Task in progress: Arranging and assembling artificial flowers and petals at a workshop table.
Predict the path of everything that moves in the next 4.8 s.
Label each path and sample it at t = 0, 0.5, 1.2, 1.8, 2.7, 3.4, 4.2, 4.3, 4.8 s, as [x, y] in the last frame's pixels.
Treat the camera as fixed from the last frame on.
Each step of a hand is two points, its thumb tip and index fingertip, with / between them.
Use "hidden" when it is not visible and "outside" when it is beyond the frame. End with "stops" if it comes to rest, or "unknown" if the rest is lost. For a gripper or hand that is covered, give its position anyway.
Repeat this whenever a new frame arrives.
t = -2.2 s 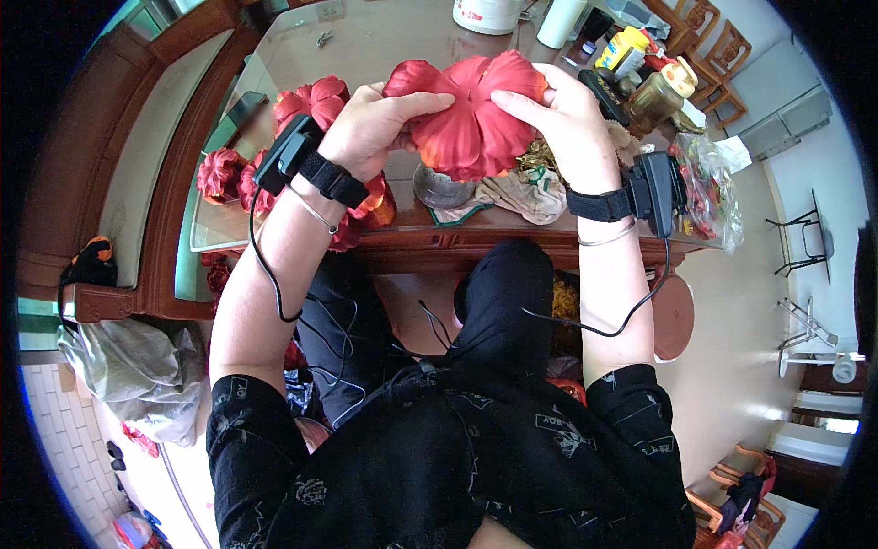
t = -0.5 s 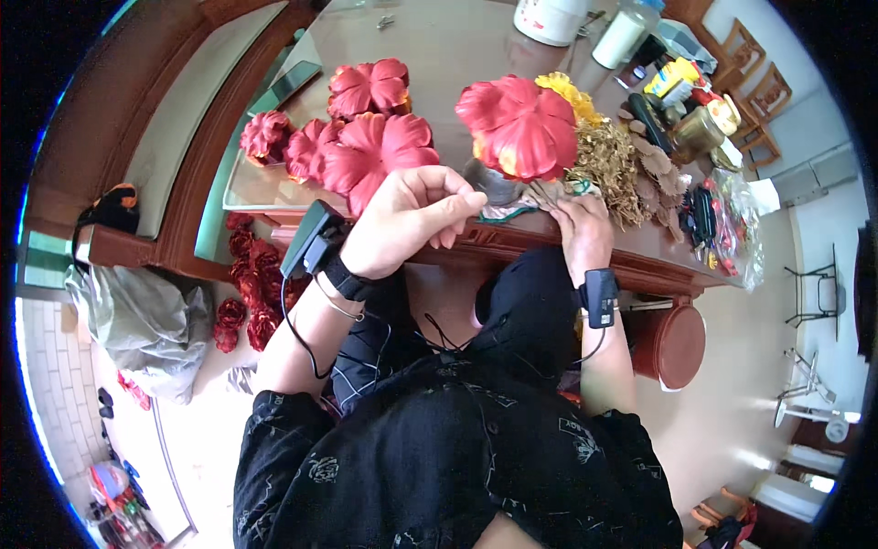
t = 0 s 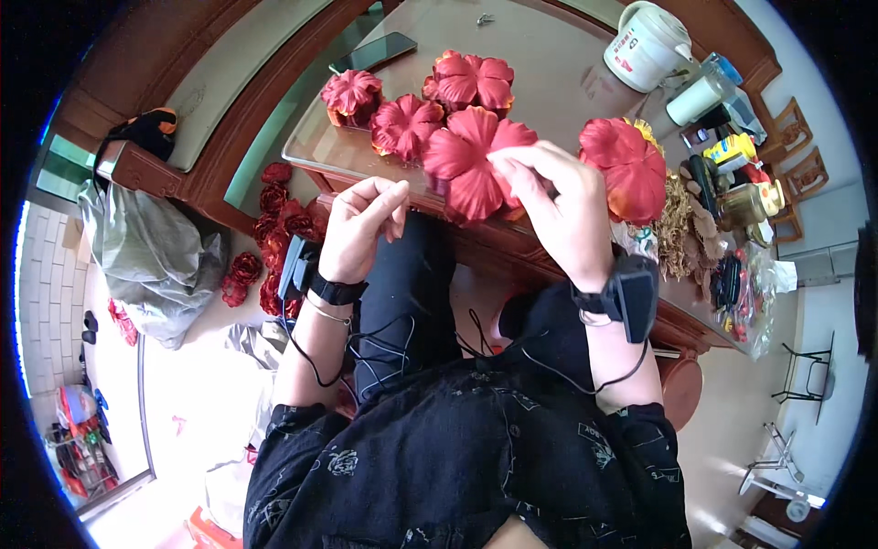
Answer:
red fabric petal layer: hidden hidden hidden [403, 126] [415, 116] [504, 197] [527, 246] [524, 248] [511, 244]
red fabric petal layer: [406, 126] [406, 126] [399, 127] [401, 123] [414, 111] [507, 187] [535, 248] [533, 249] [519, 242]
left hand: [397, 185]/[399, 204] [368, 205]/[374, 221] [400, 144]/[398, 133] [409, 136]/[407, 142] [448, 148]/[439, 125] [497, 208]/[504, 189] [527, 245]/[526, 218] [533, 255]/[524, 219] [511, 257]/[500, 244]
right hand: [507, 167]/[505, 160] [409, 144]/[418, 118] [413, 126]/[418, 120] [414, 107]/[418, 104] [455, 138]/[458, 125] [548, 206]/[544, 211] [550, 233]/[553, 241] [547, 233]/[550, 241] [525, 236]/[524, 234]

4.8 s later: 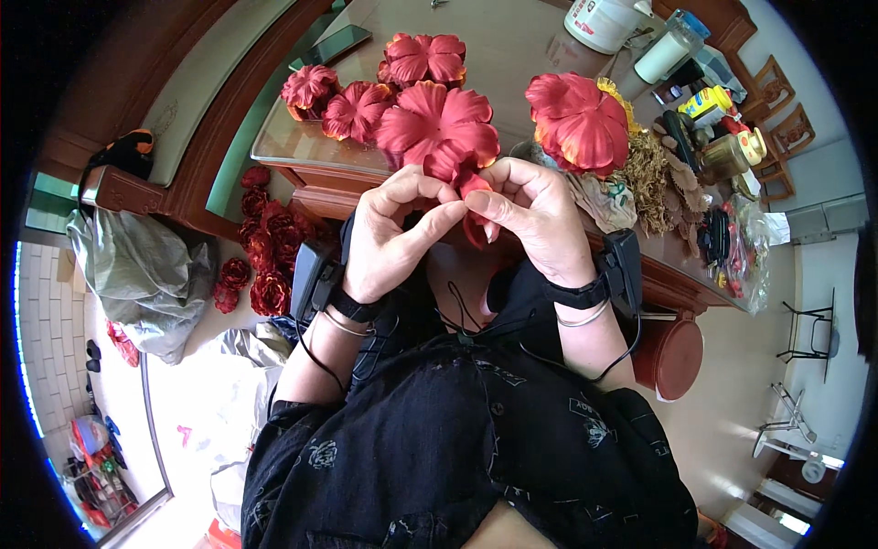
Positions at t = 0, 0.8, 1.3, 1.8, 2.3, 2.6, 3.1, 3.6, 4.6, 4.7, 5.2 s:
red fabric petal layer: [464, 206] [329, 178] [268, 196] [289, 190] [435, 181] [480, 188] [600, 134] [601, 103] [591, 106] stops
red fabric petal layer: [473, 203] [381, 151] [347, 108] stops
left hand: [465, 219]/[453, 207] [311, 202]/[309, 194] [254, 220]/[253, 215] [287, 214]/[282, 210] [434, 218]/[381, 148] [460, 188]/[473, 171] [587, 110]/[593, 100] [591, 84]/[593, 84] [575, 84]/[576, 91] [573, 88]/[575, 93] [571, 95]/[575, 96]
right hand: [474, 195]/[476, 194] [401, 140]/[405, 133] [347, 90]/[350, 88] [344, 135]/[357, 111] [462, 170]/[447, 164] [522, 192]/[506, 184] [637, 147]/[619, 139] [641, 110]/[622, 107] [629, 104]/[614, 109] [629, 106]/[614, 110] [605, 118]/[607, 112]

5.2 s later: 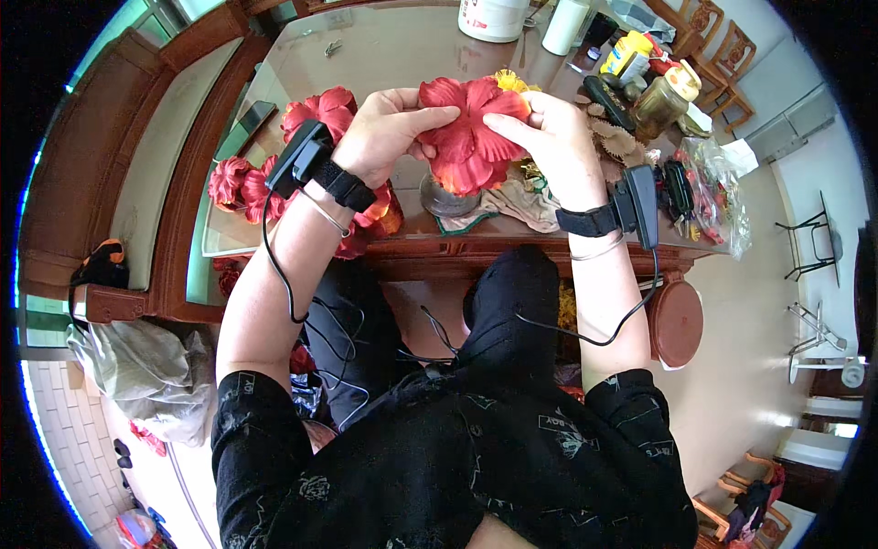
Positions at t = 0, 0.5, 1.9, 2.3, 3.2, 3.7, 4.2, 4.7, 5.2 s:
brown serrated calyx disc: hidden hidden hidden hidden [506, 102] [468, 106] [466, 122] [461, 122] [464, 128]
left hand: [448, 110]/[457, 108] [451, 116]/[452, 120] [413, 161]/[407, 143] [410, 194]/[412, 175] [437, 125]/[440, 120] [451, 103]/[451, 116] [452, 120]/[450, 131] [451, 120]/[454, 109] [452, 129]/[460, 116]
right hand: [489, 120]/[494, 111] [487, 128]/[492, 125] [614, 187]/[623, 183] [608, 136]/[619, 120] [533, 102]/[518, 104] [485, 97]/[482, 109] [479, 116]/[484, 129] [478, 121]/[475, 114] [478, 128]/[475, 121]

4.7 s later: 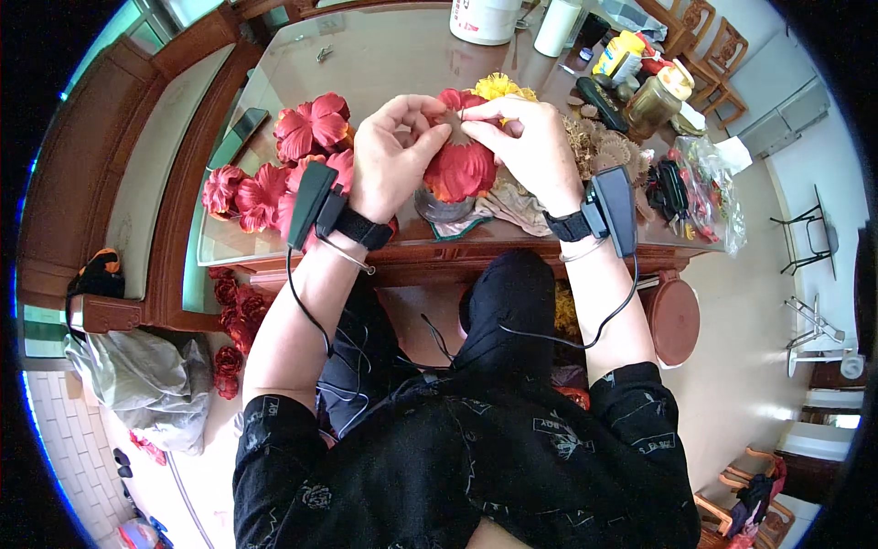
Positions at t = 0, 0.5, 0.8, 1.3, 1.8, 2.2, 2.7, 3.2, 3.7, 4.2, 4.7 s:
red layered artificial flower: [461, 159] [461, 159] [461, 159] [461, 159] [453, 149] [455, 147] [454, 112] [383, 189] [311, 246] [282, 307] [270, 367]
brown serrated calyx disc: [454, 128] [457, 134] [459, 136] [460, 131] [454, 133] [454, 133] [452, 92] hidden hidden hidden hidden
left hand: [444, 126]/[447, 115] [444, 136]/[452, 121] [449, 139]/[452, 122] [449, 143]/[448, 119] [460, 155]/[453, 108] [468, 175]/[455, 113] [468, 140]/[448, 68] [319, 179]/[392, 158] [261, 249]/[318, 209] [231, 311]/[260, 271] [251, 375]/[260, 354]
right hand: [471, 127]/[468, 119] [471, 133]/[467, 127] [470, 132]/[467, 126] [471, 137]/[470, 124] [484, 146]/[491, 123] [481, 158]/[486, 130] [496, 118]/[500, 80] [444, 159]/[432, 113] [364, 235]/[356, 200] [316, 299]/[295, 269] [378, 274]/[368, 255]

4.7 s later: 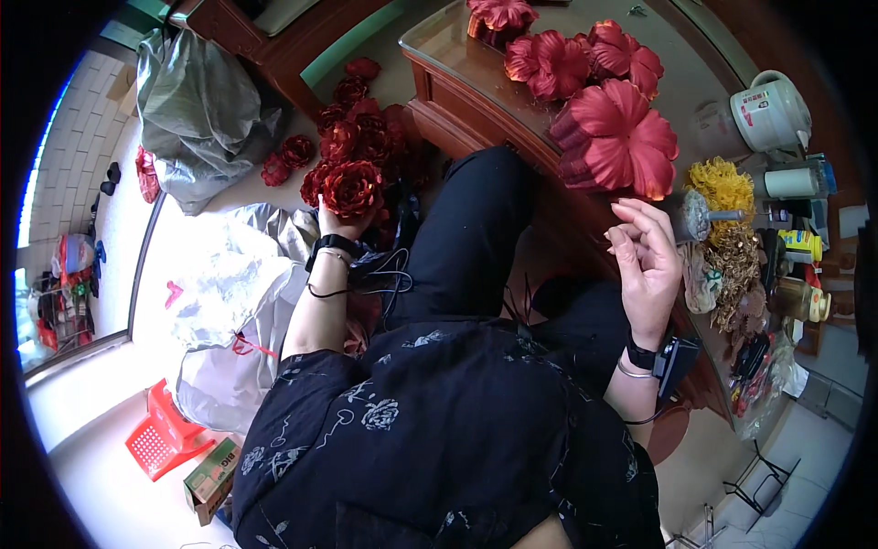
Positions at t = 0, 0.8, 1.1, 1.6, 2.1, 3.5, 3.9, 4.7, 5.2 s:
red layered artificial flower: [351, 189] [348, 159] [352, 154] [378, 141] hidden hidden hidden hidden hidden
gold stamen piece: hidden hidden hidden hidden hidden [732, 264] [743, 261] [729, 272] [729, 300]
tangled clump of gold stamens: hidden hidden hidden hidden hidden [720, 263] [702, 272] [702, 272] [695, 262]
left hand: [327, 182]/[351, 170] [337, 167]/[333, 169] [335, 157]/[334, 159] [358, 138]/[357, 134] [512, 213]/[517, 215] [546, 281]/[548, 282] [663, 277]/[662, 272] [661, 282]/[671, 270] [676, 278]/[668, 271]
right hand: [613, 231]/[619, 209] [619, 268]/[624, 254] [627, 280]/[634, 268] [675, 299]/[678, 293] [715, 279]/[717, 272] [739, 280]/[739, 265] [755, 272]/[752, 257] [743, 281]/[740, 269] [739, 310]/[739, 299]

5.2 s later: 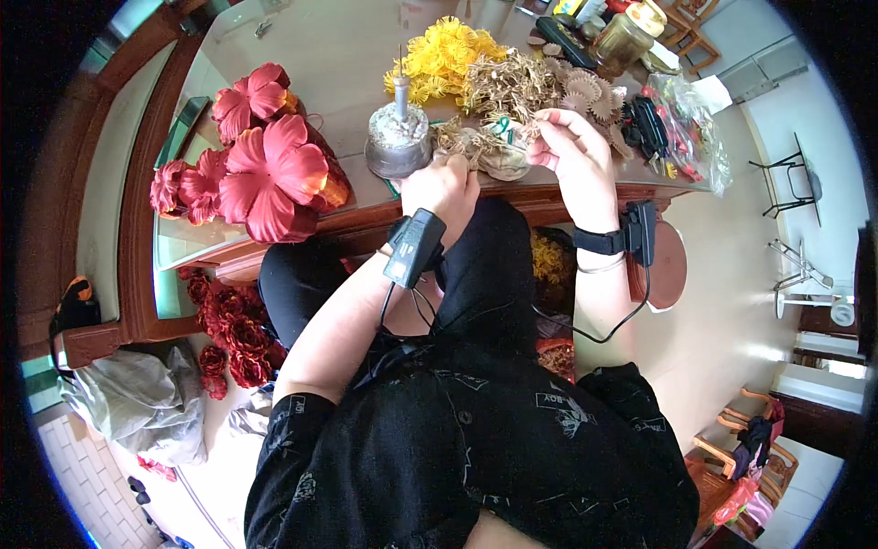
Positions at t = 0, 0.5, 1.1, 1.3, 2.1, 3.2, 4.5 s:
gold stamen piece: [528, 130] [529, 144] [518, 149] [517, 145] [425, 55] [409, 58] [414, 79]
tangled clump of gold stamens: [466, 143] [472, 136] [482, 124] hidden hidden hidden hidden
left hand: [472, 173]/[460, 176] [476, 153]/[464, 143] [478, 143]/[474, 120] [469, 163]/[469, 136] [412, 94]/[402, 77] [413, 93]/[411, 81] [395, 145]/[388, 122]
right hand: [547, 125]/[538, 116] [547, 139]/[540, 132] [533, 152]/[527, 148] [535, 148]/[529, 141] [447, 30]/[433, 29] [416, 43]/[407, 36] [439, 102]/[438, 85]

